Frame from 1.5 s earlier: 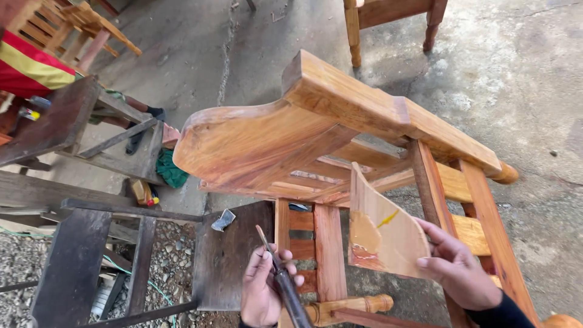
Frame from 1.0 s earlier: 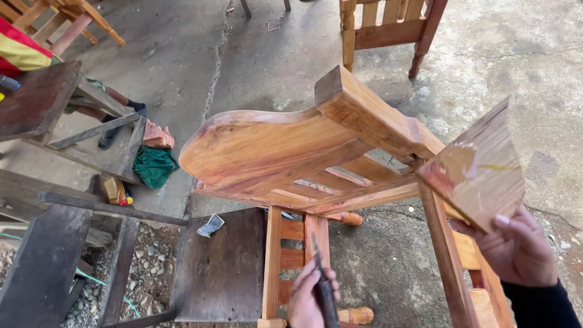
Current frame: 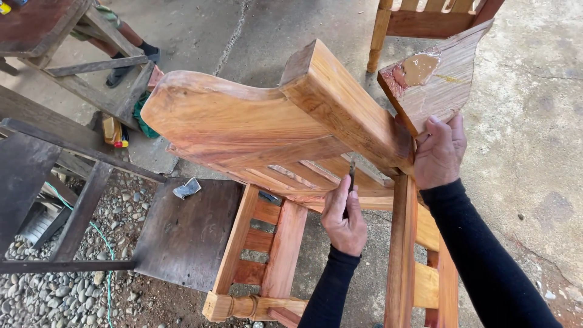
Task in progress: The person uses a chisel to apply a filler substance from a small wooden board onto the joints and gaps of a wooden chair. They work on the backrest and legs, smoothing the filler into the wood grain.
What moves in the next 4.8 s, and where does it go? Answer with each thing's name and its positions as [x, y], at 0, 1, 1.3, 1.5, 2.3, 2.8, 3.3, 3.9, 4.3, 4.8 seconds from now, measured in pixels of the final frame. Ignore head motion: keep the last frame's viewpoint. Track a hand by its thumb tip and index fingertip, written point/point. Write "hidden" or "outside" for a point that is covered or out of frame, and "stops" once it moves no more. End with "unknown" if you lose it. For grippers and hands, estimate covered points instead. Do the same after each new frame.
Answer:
chisel with dark handle: [351, 185] [351, 180] [352, 181] [353, 180] [357, 181] [312, 203] [267, 236] [297, 235] [316, 238] [332, 248]
small wooden board with filler: [432, 82] [420, 91] [420, 92] [420, 91] [425, 94] [427, 86] [493, 164] [464, 280] [476, 298] [475, 303]
left hand: [352, 192]/[345, 175] [355, 184]/[347, 168] [355, 185]/[348, 169] [356, 184]/[349, 169] [361, 185]/[354, 170] [324, 200]/[326, 171] [348, 245]/[364, 219] [359, 295]/[359, 273] [372, 312]/[382, 285] [391, 297]/[387, 286]
right hand: [433, 120]/[443, 96] [428, 128]/[436, 124] [427, 128]/[435, 122] [429, 129]/[435, 117] [433, 130]/[441, 133] [433, 128]/[435, 115] [480, 222]/[500, 190] outside/[473, 304] outside/[484, 322] outside/[478, 327]

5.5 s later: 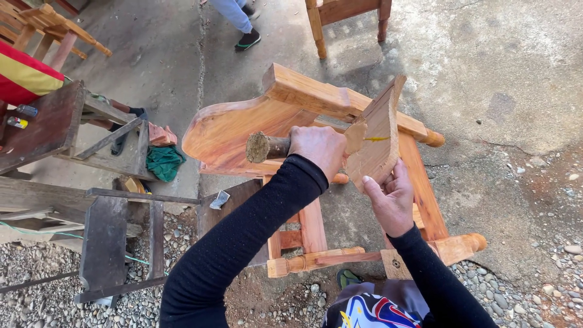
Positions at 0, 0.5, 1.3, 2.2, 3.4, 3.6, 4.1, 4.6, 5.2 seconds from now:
chisel with dark handle: [288, 147] [293, 148] [285, 169] [301, 196] [288, 134] [288, 134] [291, 136] [294, 138] [298, 134]
small wooden board with filler: [375, 139] [374, 142] [379, 145] [390, 132] [374, 150] stops
left hand: [335, 157]/[330, 154] [342, 171]/[333, 157] [340, 189]/[331, 171] [297, 182]/[301, 172] [295, 134]/[303, 116] [295, 132]/[303, 115] [301, 134]/[306, 117] stops
right hand: [366, 180]/[382, 151] [366, 182]/[381, 155] [372, 182]/[387, 157] [399, 158]/[400, 137] [379, 177]/[386, 159] stops

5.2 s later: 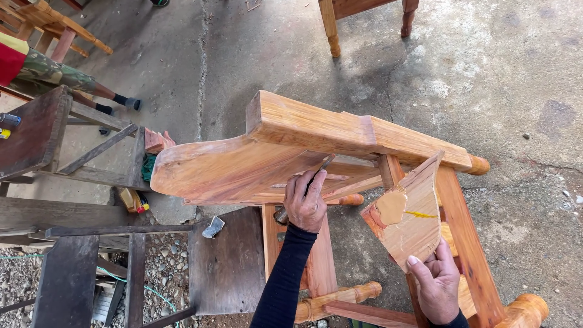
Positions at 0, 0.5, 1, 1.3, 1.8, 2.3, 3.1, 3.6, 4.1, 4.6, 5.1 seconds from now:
chisel with dark handle: [305, 189] [304, 189] [305, 189] [305, 189] [304, 190] [304, 190] [299, 186] [284, 184] [279, 178] stops
left hand: [313, 184]/[322, 169] [314, 184]/[323, 168] [313, 185]/[321, 170] [313, 187]/[320, 170] [313, 186]/[321, 170] [313, 186]/[321, 170] [308, 183]/[315, 165] [297, 181]/[310, 161] stops

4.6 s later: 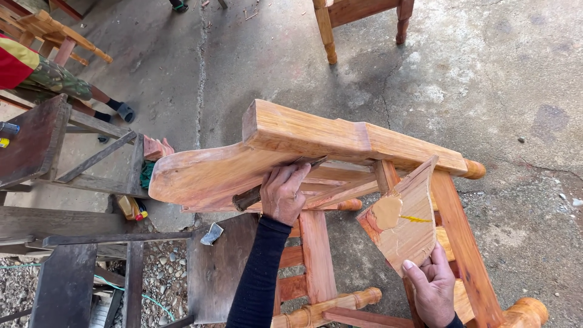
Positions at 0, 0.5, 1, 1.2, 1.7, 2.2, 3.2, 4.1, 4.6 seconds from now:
chisel with dark handle: [275, 184] [274, 185] [283, 203] [298, 204] [315, 224] stops
left hand: [294, 185]/[306, 165] [291, 184]/[303, 165] [301, 195]/[308, 174] [314, 198]/[319, 176] [322, 202]/[323, 186] [327, 196]/[322, 183] [327, 188]/[324, 180] stops

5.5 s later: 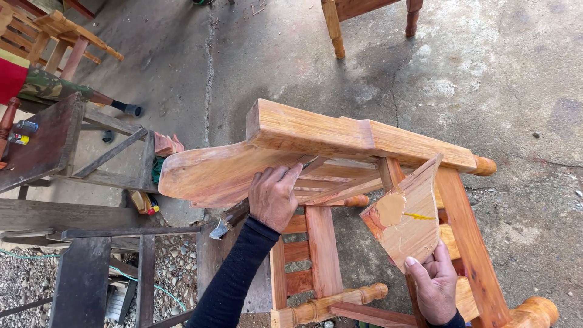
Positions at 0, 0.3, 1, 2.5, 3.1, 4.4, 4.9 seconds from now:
chisel with dark handle: [264, 196] [267, 193] [259, 178] [296, 212] [299, 227] [294, 220] [294, 223]
left hand: [285, 186]/[299, 164] [286, 183]/[299, 162] [283, 174]/[293, 156] [306, 201]/[306, 193] [305, 192]/[301, 185] [302, 185]/[301, 177] [302, 188]/[300, 179]

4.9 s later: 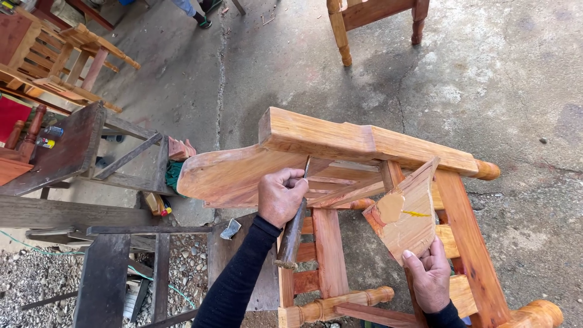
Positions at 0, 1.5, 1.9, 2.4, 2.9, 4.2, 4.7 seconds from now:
left hand: [304, 181]/[302, 173] [309, 177]/[310, 171] [299, 177]/[300, 172] [302, 178]/[302, 173] [306, 180]/[305, 173] [314, 181]/[313, 175] [315, 183]/[314, 177]

